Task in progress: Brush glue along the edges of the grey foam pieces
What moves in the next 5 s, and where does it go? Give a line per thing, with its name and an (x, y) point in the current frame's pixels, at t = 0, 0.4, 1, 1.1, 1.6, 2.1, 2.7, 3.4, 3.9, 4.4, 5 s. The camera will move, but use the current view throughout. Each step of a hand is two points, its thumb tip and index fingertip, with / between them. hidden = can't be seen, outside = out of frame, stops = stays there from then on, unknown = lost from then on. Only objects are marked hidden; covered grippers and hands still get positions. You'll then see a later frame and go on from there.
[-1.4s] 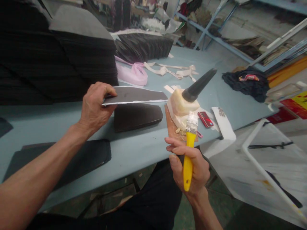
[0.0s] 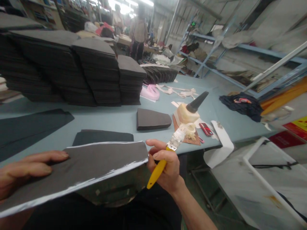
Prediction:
yellow-handled glue brush: (166, 157) (155, 169) (148, 156) (144, 148) (136, 133) (135, 135) (133, 134) (136, 134) (132, 133) stops
grey tapered foam piece: (84, 169) (83, 179) (102, 155) (103, 149) (99, 135) (100, 142) (103, 141) (105, 142) stops
right hand: (148, 157)/(152, 164) (137, 173)/(141, 178) (136, 154)/(140, 155) (132, 146)/(138, 148) (123, 134)/(128, 134) (123, 138)/(128, 138) (122, 138)/(130, 137) (125, 139)/(133, 135) (121, 137)/(130, 135) stops

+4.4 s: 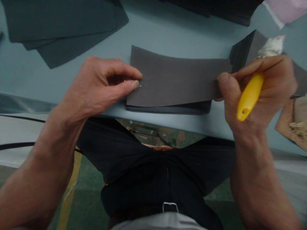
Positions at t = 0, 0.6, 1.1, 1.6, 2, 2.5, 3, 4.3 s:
yellow-handled glue brush: (259, 78) (258, 79) (257, 79) (247, 86) (247, 88) (245, 89) (247, 86) (242, 85)
grey tapered foam piece: (177, 80) (176, 83) (175, 82) (173, 83) stops
right hand: (218, 79)/(240, 82) (216, 78)/(236, 85) (217, 79)/(231, 84) (214, 84)/(226, 88) (214, 86)/(226, 88) (214, 86)/(226, 90) (214, 85)/(228, 90) (208, 86)/(220, 88)

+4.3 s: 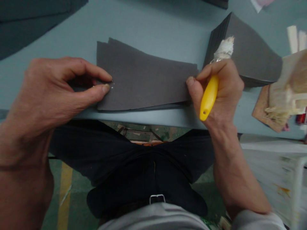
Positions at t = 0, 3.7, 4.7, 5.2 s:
yellow-handled glue brush: (215, 78) (206, 87) (201, 92) (204, 89)
grey tapered foam piece: (145, 80) (146, 88) (144, 86) (143, 84)
left hand: (109, 85)/(109, 77) (104, 84)/(102, 82) (101, 83)/(109, 83) (102, 81)/(109, 79)
right hand: (184, 80)/(196, 82) (191, 96)/(189, 94) (187, 94)/(185, 94) (192, 91)/(188, 93)

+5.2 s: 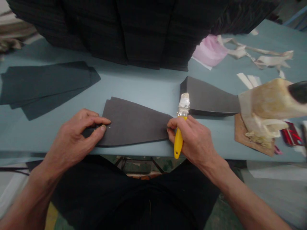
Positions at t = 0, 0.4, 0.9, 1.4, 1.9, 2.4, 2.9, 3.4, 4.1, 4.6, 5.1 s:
yellow-handled glue brush: (181, 125) (170, 125) (165, 128) (165, 128) (166, 127) (168, 130) (156, 126) (148, 121) (158, 123) (158, 124) (164, 124)
grey tapered foam piece: (135, 124) (131, 125) (128, 125) (130, 124) stops
left hand: (105, 126)/(110, 123) (106, 127)/(112, 123) (103, 125)/(108, 118) (125, 127)/(127, 121) (73, 92)/(97, 88) (155, 127)/(149, 107) (143, 126)/(151, 111) (140, 128)/(153, 106) (135, 121)/(134, 101) (132, 118)/(129, 101) (142, 131)/(142, 110)
right hand: (172, 127)/(170, 129) (155, 132)/(155, 129) (152, 133)/(153, 129) (153, 132)/(154, 129) (153, 133)/(154, 130) (156, 132)/(154, 131) (138, 128)/(136, 123) (130, 123)/(138, 111) (141, 125)/(147, 116) (140, 127)/(146, 117) (153, 125)/(152, 118)

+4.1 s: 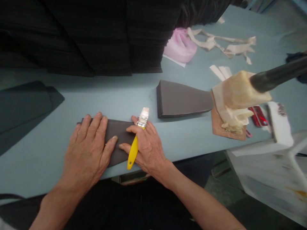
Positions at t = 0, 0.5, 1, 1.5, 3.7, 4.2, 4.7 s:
yellow-handled glue brush: (138, 137) (138, 137) (143, 139) (160, 158) hidden (203, 142) (132, 176)
thin dark tapered fabric piece: (20, 111) (20, 111) (20, 111) (20, 111) (20, 111) outside outside
left hand: (114, 141)/(109, 118) (109, 139)/(104, 118) (122, 151)/(118, 128) (145, 148)/(136, 125) (37, 115)/(30, 112) outside/(2, 110) outside
right hand: (120, 144)/(126, 132) (120, 145)/(125, 132) (132, 141)/(129, 135) (142, 158)/(141, 152) unknown

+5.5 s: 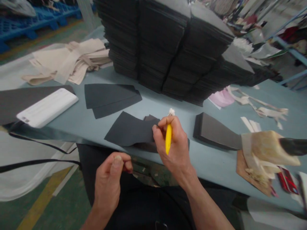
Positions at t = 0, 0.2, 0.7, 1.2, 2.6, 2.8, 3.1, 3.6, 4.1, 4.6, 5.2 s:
yellow-handled glue brush: (169, 130) (167, 130) (191, 128) (208, 143) (207, 149) (210, 151) (212, 151) (213, 155) (191, 153) stops
thin dark tapered fabric piece: (137, 130) (134, 133) (143, 130) (162, 137) (163, 136) (159, 134) (160, 135) (164, 137) stops
left hand: (123, 154)/(130, 156) (120, 145)/(137, 145) (120, 127)/(120, 125) (140, 130)/(135, 130) (147, 138)/(137, 142) unknown
right hand: (156, 130)/(160, 130) (153, 129)/(157, 130) (169, 128)/(175, 127) (192, 141)/(198, 142) (191, 145)/(198, 149) (196, 146)/(200, 150) (197, 148)/(200, 150) (193, 151)/(195, 155) (180, 150)/(179, 152) (179, 150)/(178, 153) (177, 149)/(178, 153)

